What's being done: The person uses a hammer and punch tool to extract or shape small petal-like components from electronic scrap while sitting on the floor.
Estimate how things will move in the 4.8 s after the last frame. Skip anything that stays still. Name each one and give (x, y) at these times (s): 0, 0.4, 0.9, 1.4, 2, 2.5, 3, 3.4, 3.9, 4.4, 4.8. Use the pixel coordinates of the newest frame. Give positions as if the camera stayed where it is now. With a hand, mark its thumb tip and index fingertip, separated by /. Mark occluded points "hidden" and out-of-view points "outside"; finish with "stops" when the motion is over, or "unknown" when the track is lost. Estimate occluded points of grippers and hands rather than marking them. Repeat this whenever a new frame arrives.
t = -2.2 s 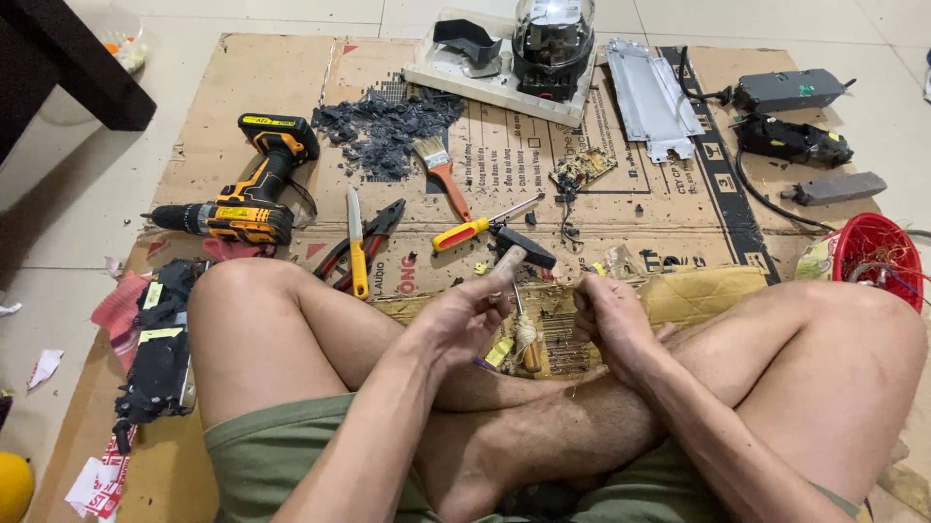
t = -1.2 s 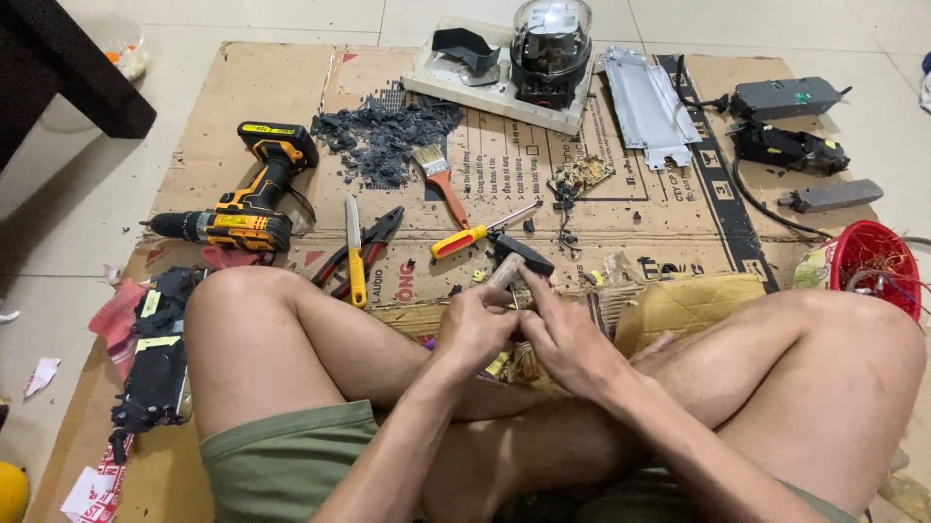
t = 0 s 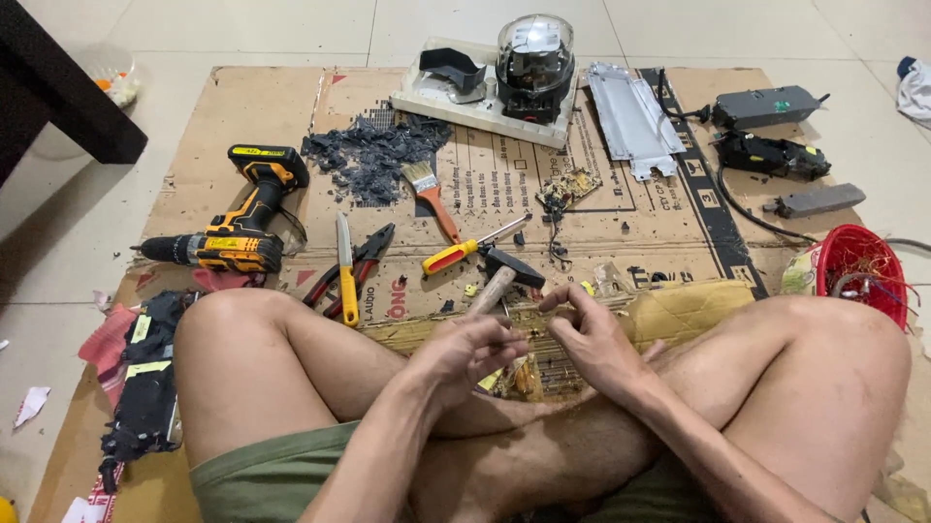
small yellow bobbin wound with copper wire: (515, 343) (507, 341) (479, 321) (475, 312) (470, 314) (488, 304) (507, 311) (509, 317) (510, 322) (497, 321) (506, 320)
left hand: (507, 332)/(507, 323) (501, 322)/(498, 319) (482, 311)/(484, 313) (469, 300)/(478, 309) (466, 298)/(478, 308) (474, 291)/(499, 298) (502, 297)/(503, 298) (500, 304)/(512, 317) (488, 304)/(502, 306) (494, 299)/(491, 312) (509, 306)/(499, 312)
right hand: (558, 319)/(540, 306) (568, 312)/(553, 303) (571, 315)/(555, 300) (575, 312)/(566, 295) (582, 301)/(572, 287) (592, 297)/(580, 287) (545, 267)/(507, 308) (527, 318)/(526, 335) (535, 325)/(532, 341) (509, 345)/(526, 356) (541, 309)/(541, 334)

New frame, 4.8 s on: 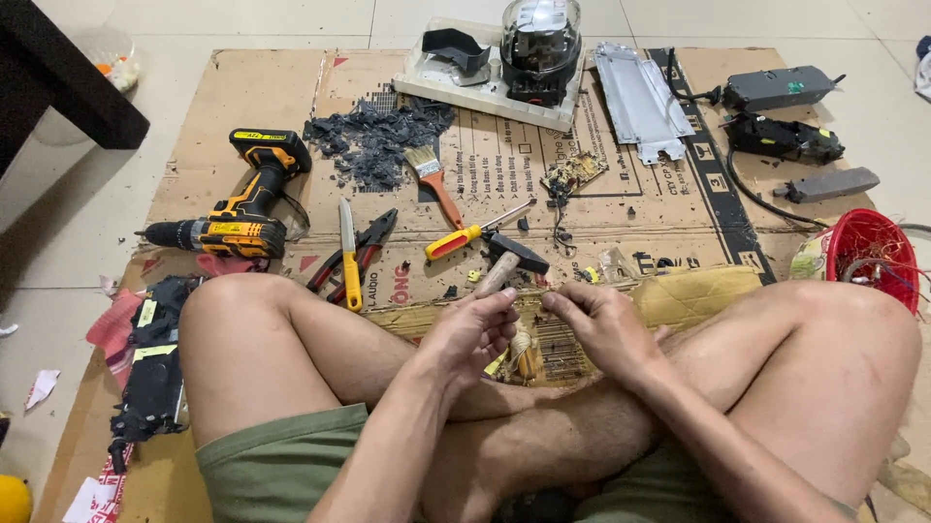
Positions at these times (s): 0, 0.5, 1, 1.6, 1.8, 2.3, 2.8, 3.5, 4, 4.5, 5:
small yellow bobbin wound with copper wire: (511, 307) (523, 315) (520, 318) (508, 307) (499, 319) (490, 319) (519, 306) (513, 305) (518, 304) (525, 304) (527, 305)
left hand: (514, 293)/(504, 299) (520, 302)/(502, 312) (526, 288)/(502, 304) (510, 290)/(504, 296) (496, 300)/(508, 301) (492, 312)/(495, 296) (519, 308)/(524, 286) (516, 329)/(520, 288) (531, 324)/(520, 293) stops
right hand: (546, 296)/(546, 322) (517, 335)/(523, 326) (518, 338)/(525, 341) (562, 297)/(566, 321) (571, 307)/(560, 292) (569, 290)/(568, 317) (601, 267)/(593, 291) (538, 316)/(523, 301) (536, 308)/(534, 304) (539, 311)/(534, 308) (540, 310)/(542, 311)

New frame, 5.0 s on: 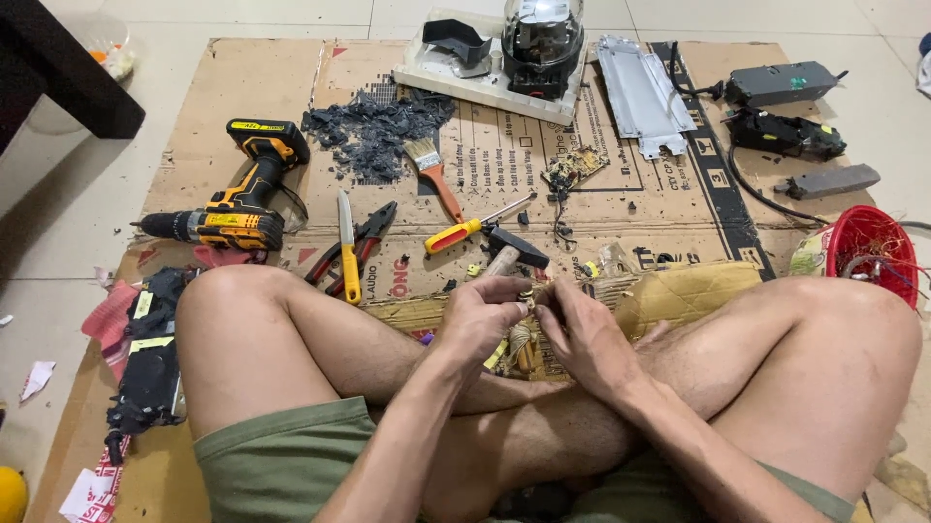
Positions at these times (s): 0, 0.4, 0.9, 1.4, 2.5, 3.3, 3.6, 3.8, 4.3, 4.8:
small yellow bobbin wound with copper wire: (528, 301) (528, 303) (533, 303) (531, 303) (526, 307) (544, 301) (553, 300) (551, 299) (535, 307) (526, 307)
left hand: (530, 313)/(528, 286) (533, 313)/(529, 285) (532, 314)/(536, 292) (529, 314)/(525, 293) (537, 319)/(517, 299) (543, 300)/(540, 279) (555, 305)/(537, 289) (533, 310)/(528, 283) (541, 316)/(524, 299) (534, 310)/(516, 298)
right hand: (541, 306)/(543, 307) (535, 314)/(548, 314) (548, 301)/(552, 308) (545, 304)/(549, 324) (537, 315)/(539, 326) (567, 291)/(568, 309) (566, 289)/(569, 310) (573, 283)/(575, 306) stops

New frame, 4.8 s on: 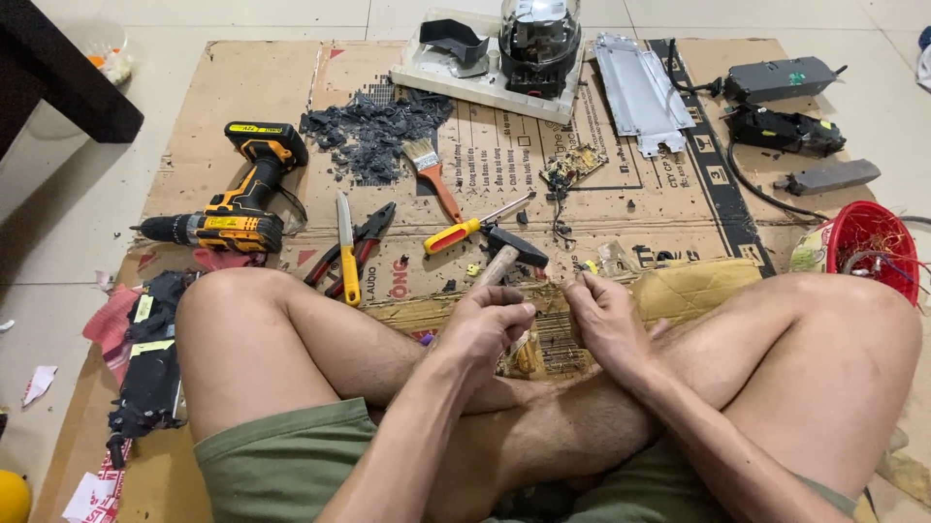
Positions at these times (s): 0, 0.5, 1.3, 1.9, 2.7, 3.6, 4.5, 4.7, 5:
small yellow bobbin wound with copper wire: (525, 308) (530, 305) (522, 317) (500, 324) (525, 309) (533, 319) (513, 312) stops
left hand: (533, 312)/(516, 299) (541, 316)/(530, 297) (535, 332)/(538, 311) (504, 317)/(499, 298) (533, 325)/(519, 303) (532, 330)/(525, 313) (516, 282)/(519, 308) (519, 288)/(511, 308) (504, 282)/(507, 306)
right hand: (571, 279)/(574, 313) (583, 272)/(578, 302) (584, 273)/(578, 302) (592, 271)/(582, 294) (542, 308)/(517, 311) (546, 315)/(556, 338) (562, 294)/(566, 318) (569, 288)/(568, 313) (568, 284)/(568, 308)

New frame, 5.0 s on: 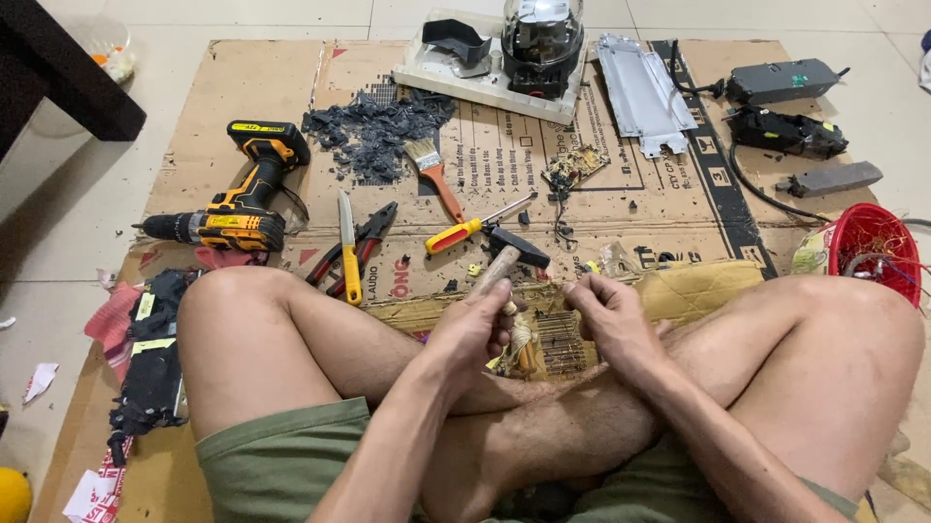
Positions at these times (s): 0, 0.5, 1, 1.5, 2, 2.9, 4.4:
small yellow bobbin wound with copper wire: (509, 308) (501, 307) (513, 310) (507, 302) (520, 304) (545, 308) (540, 289)
left hand: (505, 281)/(508, 305) (492, 280)/(517, 302) (514, 291)/(523, 311) (500, 273)/(518, 292) (521, 277)/(532, 291) (549, 312)/(539, 312) (545, 293)/(534, 268)
right hand: (569, 283)/(569, 307) (558, 298)/(563, 321) (562, 289)/(557, 311) (562, 312)/(570, 331) (570, 264)/(575, 233) (551, 306)/(550, 310) (560, 302)/(557, 298)

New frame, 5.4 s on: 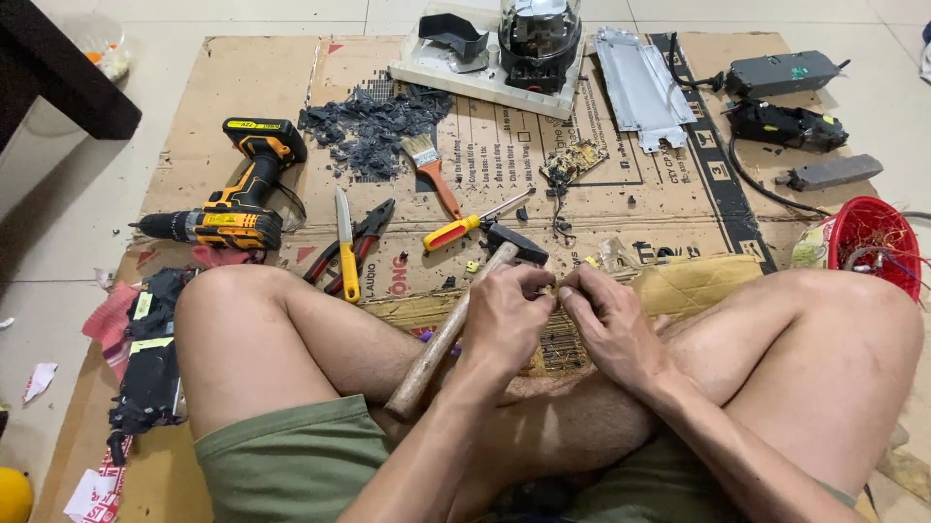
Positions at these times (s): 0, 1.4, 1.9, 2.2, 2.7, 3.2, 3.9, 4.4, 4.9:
small yellow bobbin wound with copper wire: (553, 292) (519, 281) (539, 291) (546, 289) (540, 297) (545, 293) (547, 293) stops
left hand: (544, 304)/(550, 281) (512, 272)/(516, 279) (531, 275)/(529, 281) (543, 279)/(542, 286) (540, 286)/(539, 302) (543, 290)/(538, 304) (536, 272)/(543, 297) (554, 297)/(551, 279) (559, 302)/(548, 281)
right hand: (570, 287)/(565, 303) (562, 299)/(571, 325) (588, 267)/(592, 297) (588, 275)/(587, 298) (555, 296)/(550, 294) (555, 301)/(557, 302) (567, 293)/(561, 294) (570, 287)/(562, 292) (571, 287)/(567, 292)

